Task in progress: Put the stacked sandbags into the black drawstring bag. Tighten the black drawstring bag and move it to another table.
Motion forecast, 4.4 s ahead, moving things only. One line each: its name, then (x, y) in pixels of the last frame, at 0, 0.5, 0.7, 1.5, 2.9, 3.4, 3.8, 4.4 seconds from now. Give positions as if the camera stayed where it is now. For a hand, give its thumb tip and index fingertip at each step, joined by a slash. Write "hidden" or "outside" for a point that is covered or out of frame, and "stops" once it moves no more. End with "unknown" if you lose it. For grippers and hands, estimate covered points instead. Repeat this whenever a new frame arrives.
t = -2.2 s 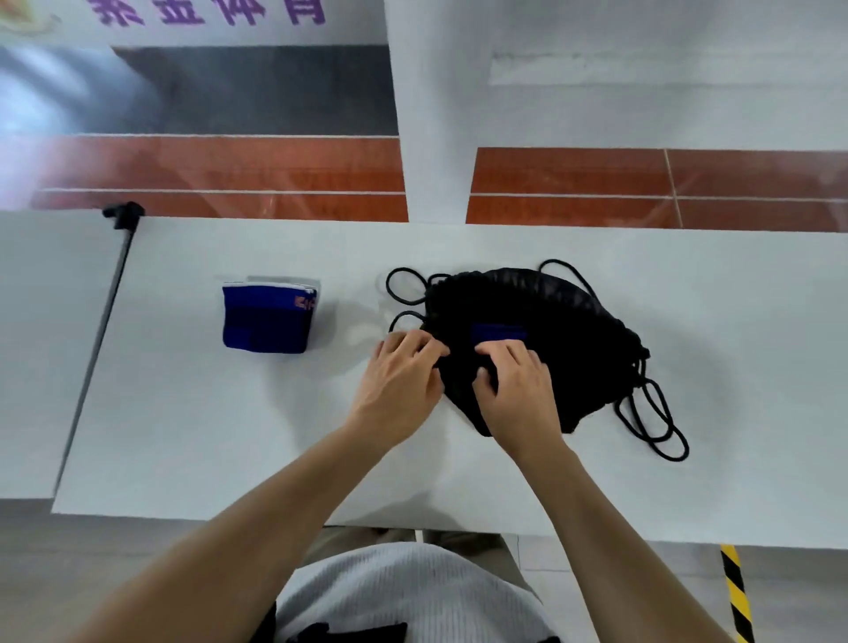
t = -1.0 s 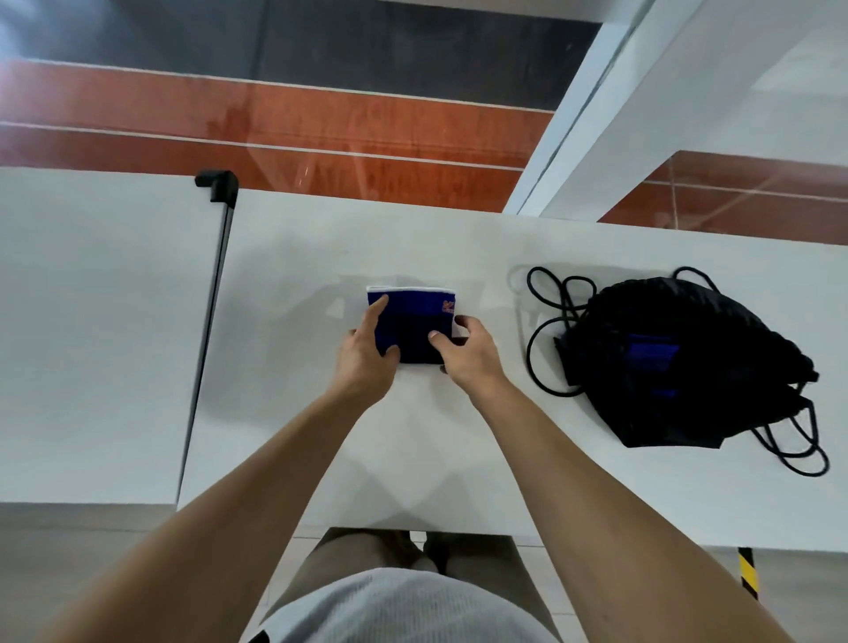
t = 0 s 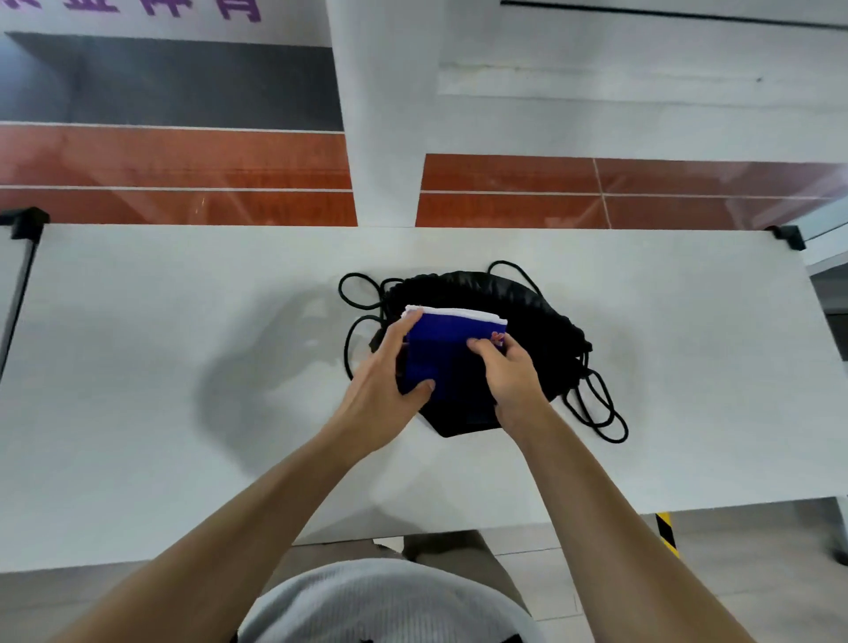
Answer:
stack of blue sandbags: (450, 350) (495, 335) (502, 332) (516, 315) hidden hidden hidden hidden
black drawstring bag: (485, 347) (485, 347) (485, 347) (476, 344) (535, 346) (505, 347) (518, 352) (512, 339)
left hand: (426, 382)/(416, 311) (448, 366)/(443, 338) (452, 361)/(448, 347) (524, 356)/(530, 326) (407, 286)/(395, 315) (258, 272)/(257, 307) (476, 304)/(458, 319) (451, 247)/(436, 272)
right hand: (469, 342)/(468, 335) (513, 331)/(508, 320) (527, 327)/(521, 304) (570, 315)/(576, 312) (699, 286)/(703, 326) (754, 300)/(738, 341) (604, 309)/(597, 354) (630, 241)/(642, 277)

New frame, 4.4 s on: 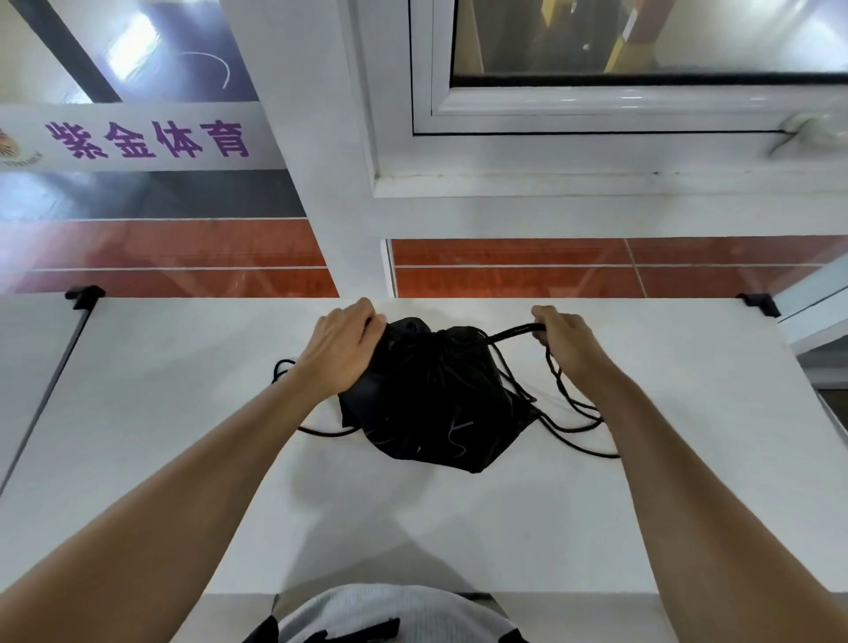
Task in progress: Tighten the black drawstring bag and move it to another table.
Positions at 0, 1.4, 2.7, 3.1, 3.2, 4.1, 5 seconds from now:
black drawstring bag: (435, 394) (160, 555) hidden hidden hidden hidden hidden
left hand: (378, 315)/(366, 335) (32, 562)/(6, 569) unknown
right hand: (536, 309)/(546, 340) (251, 422)/(238, 416) unknown

